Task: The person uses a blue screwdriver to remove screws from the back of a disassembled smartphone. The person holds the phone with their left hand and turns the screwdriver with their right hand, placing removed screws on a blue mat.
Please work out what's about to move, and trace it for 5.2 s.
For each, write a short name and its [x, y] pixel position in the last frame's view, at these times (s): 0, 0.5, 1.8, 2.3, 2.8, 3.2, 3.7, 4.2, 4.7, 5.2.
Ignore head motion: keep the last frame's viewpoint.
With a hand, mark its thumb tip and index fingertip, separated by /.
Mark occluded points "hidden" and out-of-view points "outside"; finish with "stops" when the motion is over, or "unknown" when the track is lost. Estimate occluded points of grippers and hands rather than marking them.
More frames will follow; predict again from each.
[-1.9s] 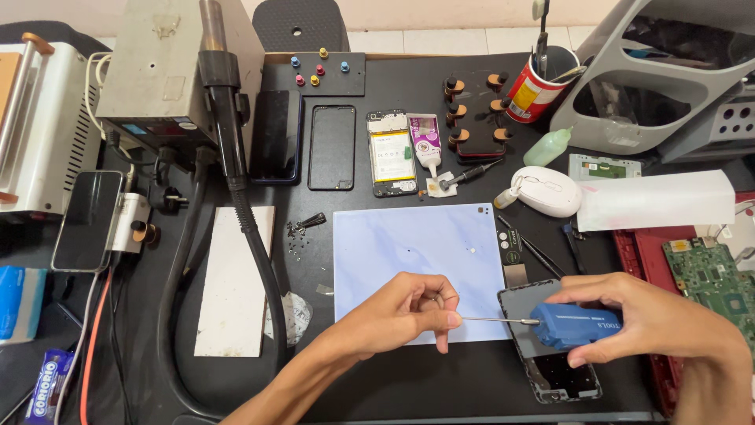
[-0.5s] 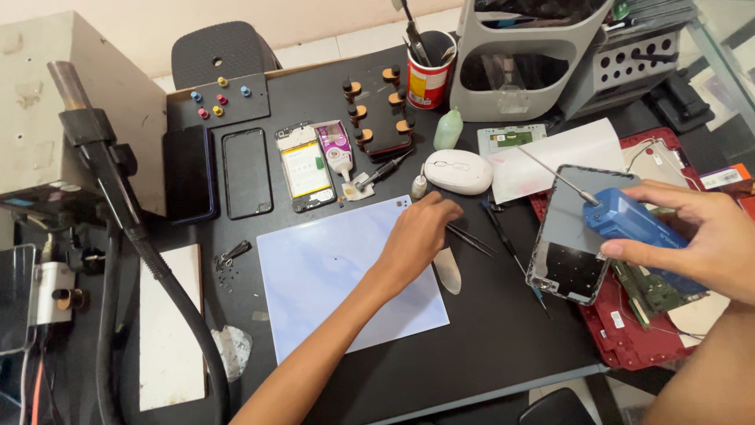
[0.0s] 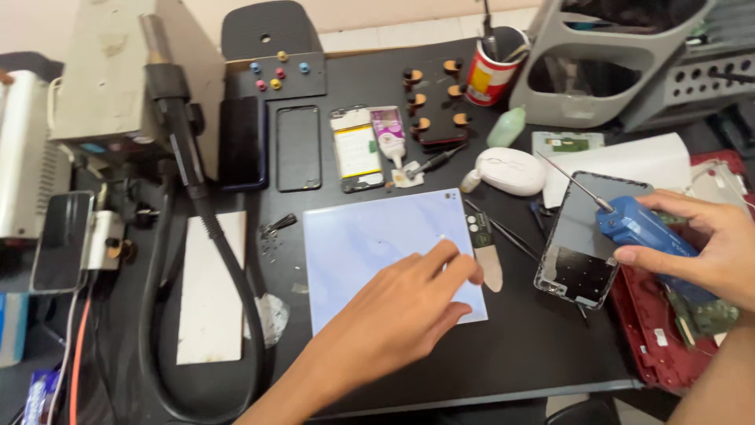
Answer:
blue electric screwdriver: [646, 237] [662, 242] [498, 246] [451, 252] [451, 284] [443, 293] [441, 294] stops
gray disassembled smartphone frame: [590, 240] [604, 241] [447, 252] [394, 260] [339, 226] stops
left hand: [461, 317]/[471, 287] [496, 244]/[489, 239] [430, 418]/[449, 370] [394, 286]/[356, 217] [344, 239]/[348, 226] [340, 245]/[346, 230] stops
right hand: [622, 258]/[617, 218] [636, 264]/[629, 224] [480, 255]/[470, 231] [439, 256]/[423, 230] [435, 300]/[438, 261] [425, 305]/[432, 269] [425, 307]/[431, 274] [422, 313]/[429, 277] stops

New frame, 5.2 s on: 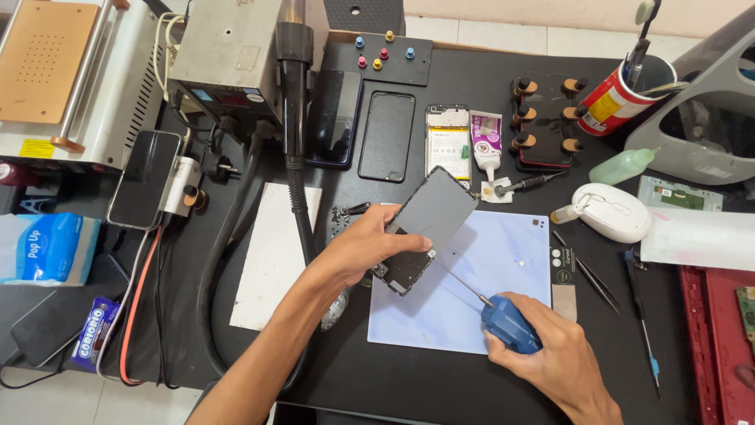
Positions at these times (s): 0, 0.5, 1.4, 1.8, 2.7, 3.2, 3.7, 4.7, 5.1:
blue electric screwdriver: [511, 325] [511, 325] [508, 330] [506, 331] [500, 334] [502, 334] [505, 333] [499, 337] [499, 336]
right hand: [489, 337]/[502, 301] [488, 339]/[501, 301] [488, 343]/[499, 303] [487, 345]/[495, 300] [484, 350]/[489, 304] [484, 347]/[493, 307] [486, 347]/[495, 306] [482, 354]/[489, 310] [483, 353]/[488, 310]

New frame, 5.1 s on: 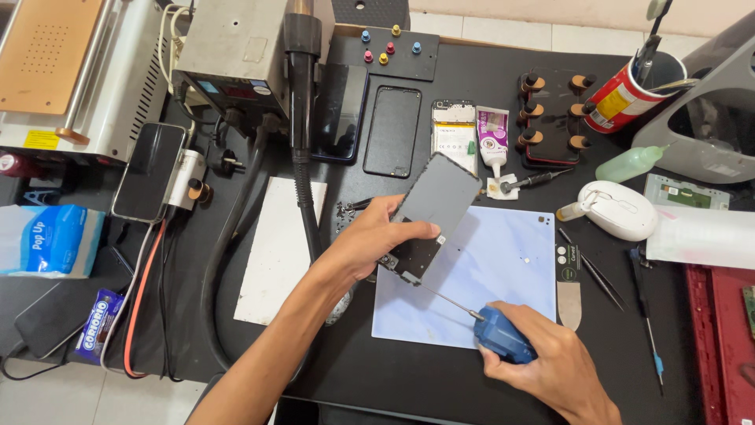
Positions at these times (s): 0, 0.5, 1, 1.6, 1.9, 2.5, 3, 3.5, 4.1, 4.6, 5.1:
blue electric screwdriver: [504, 334] [535, 313] [529, 319] [530, 318] [530, 319] [529, 318] [531, 318] [528, 321] [530, 321] [539, 314] [543, 311]
gray disassembled smartphone frame: [431, 218] [425, 189] [437, 199] [440, 198] [439, 198] [436, 198] [439, 197] [437, 196] [437, 194] [424, 185] [422, 188]
left hand: [434, 232]/[435, 219] [435, 234]/[437, 200] [435, 248]/[441, 218] [436, 247]/[440, 218] [436, 247]/[440, 218] [437, 245]/[443, 213] [435, 248]/[441, 216] [435, 247]/[440, 214] [436, 246]/[443, 209] [443, 227]/[443, 216] [446, 229]/[443, 214]
right hand: [487, 350]/[493, 308] [511, 318]/[533, 281] [508, 327]/[523, 287] [508, 327]/[524, 288] [510, 329]/[524, 290] [510, 328]/[524, 290] [509, 329]/[525, 289] [511, 330]/[523, 292] [512, 329]/[524, 292] [513, 319]/[538, 286] [519, 317]/[542, 283]

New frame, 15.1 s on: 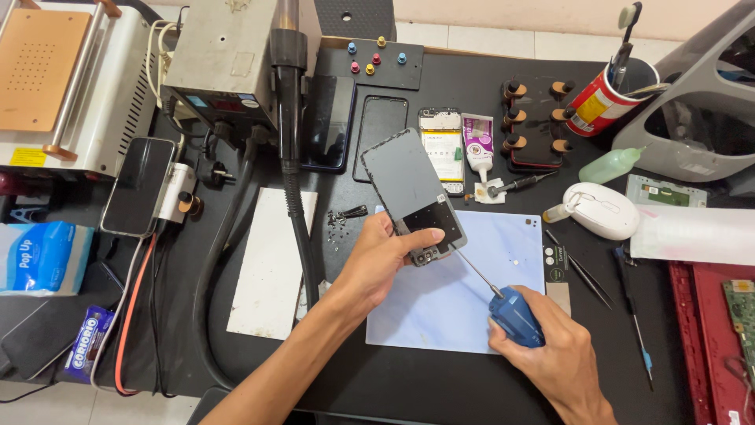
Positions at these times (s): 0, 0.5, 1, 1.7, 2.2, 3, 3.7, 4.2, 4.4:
blue electric screwdriver: [516, 316] [514, 318] [506, 321] [502, 324] [503, 321] [508, 319] [511, 318] [505, 320] [500, 323]
gray disassembled smartphone frame: [414, 196] [414, 196] [414, 195] [404, 190] [403, 191] [404, 187] [400, 185] [412, 196] [413, 195]
left hand: [439, 234]/[433, 221] [440, 235]/[435, 221] [440, 231]/[435, 219] [435, 222]/[428, 212] [434, 223]/[431, 214] [423, 213]/[429, 212] [422, 213]/[426, 206] [430, 219]/[436, 215] [430, 220]/[438, 216]

